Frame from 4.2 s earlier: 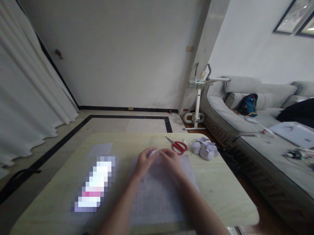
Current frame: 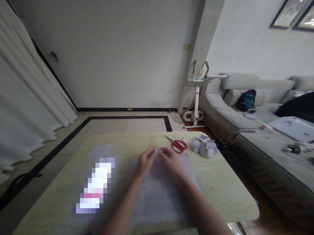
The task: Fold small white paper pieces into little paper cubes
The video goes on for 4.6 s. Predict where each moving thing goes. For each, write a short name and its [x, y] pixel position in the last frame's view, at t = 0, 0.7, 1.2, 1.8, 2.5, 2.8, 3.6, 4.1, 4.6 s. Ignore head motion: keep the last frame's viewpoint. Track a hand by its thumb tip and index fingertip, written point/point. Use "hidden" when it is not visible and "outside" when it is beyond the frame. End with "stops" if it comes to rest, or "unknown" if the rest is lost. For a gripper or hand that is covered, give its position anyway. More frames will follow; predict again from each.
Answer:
left hand: [157, 152]/[157, 148] [161, 156]/[160, 148] [159, 154]/[160, 155] [160, 155]/[160, 155] [160, 154]/[161, 156] [160, 154]/[161, 157] [158, 153]/[159, 157] [158, 154]/[158, 157] [157, 153]/[158, 155]
right hand: [160, 153]/[158, 152] [160, 153]/[159, 153] [161, 151]/[159, 153] [162, 152]/[160, 154] [162, 152]/[162, 155] [163, 152]/[163, 155] [161, 152]/[161, 156] [160, 153]/[160, 156] [159, 154]/[161, 160]

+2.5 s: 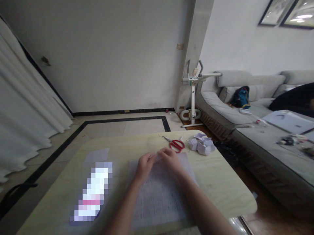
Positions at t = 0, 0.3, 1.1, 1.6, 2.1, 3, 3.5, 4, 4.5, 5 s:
left hand: [157, 154]/[159, 157] [157, 155]/[158, 158] [155, 154]/[157, 158] [155, 154]/[156, 158] [155, 154]/[155, 155] [152, 152]/[153, 155] [154, 153]/[155, 156] [156, 154]/[156, 150] [152, 153]/[154, 152] [154, 154]/[156, 152]

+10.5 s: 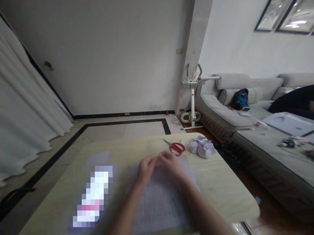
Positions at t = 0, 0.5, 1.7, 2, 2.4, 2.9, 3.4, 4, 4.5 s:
left hand: [158, 158]/[160, 160] [156, 158]/[157, 158] [153, 156]/[153, 156] [153, 156]/[154, 158] [153, 155]/[154, 158] [156, 157]/[158, 159] [157, 156]/[159, 152] [158, 159]/[158, 158] [159, 160]/[158, 162]
right hand: [160, 157]/[159, 158] [159, 157]/[158, 159] [158, 158]/[159, 164] [156, 159]/[158, 165] [158, 156]/[157, 161] [159, 156]/[156, 156] [159, 156]/[158, 155] [159, 157]/[159, 159] [159, 156]/[159, 158]

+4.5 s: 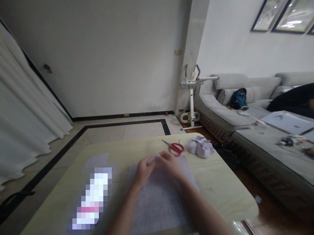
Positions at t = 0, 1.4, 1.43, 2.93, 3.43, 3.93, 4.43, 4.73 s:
left hand: [158, 161]/[158, 163] [154, 158]/[154, 158] [154, 158]/[154, 158] [151, 157]/[153, 158] [153, 157]/[155, 159] [153, 156]/[153, 153] [152, 156]/[153, 157] [153, 156]/[154, 158]
right hand: [158, 157]/[158, 159] [155, 161]/[156, 165] [155, 161]/[156, 165] [154, 165]/[154, 155] [154, 164]/[152, 158] [156, 158]/[156, 159] [157, 158]/[157, 155] [158, 158]/[158, 153]

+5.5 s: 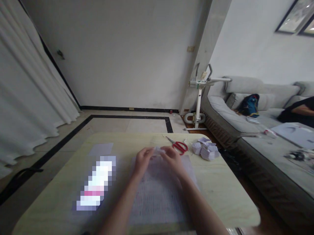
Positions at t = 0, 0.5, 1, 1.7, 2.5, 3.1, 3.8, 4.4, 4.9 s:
left hand: [154, 150]/[155, 150] [154, 150]/[154, 149] [154, 150]/[154, 150] [154, 150]/[154, 149] [154, 150]/[154, 152] [155, 151]/[154, 150] [158, 153]/[157, 156] stops
right hand: [161, 154]/[161, 150] [163, 152]/[162, 152] [164, 152]/[162, 154] [164, 151]/[164, 152] [163, 151]/[162, 153] [161, 153]/[159, 154] [161, 153]/[162, 158] stops

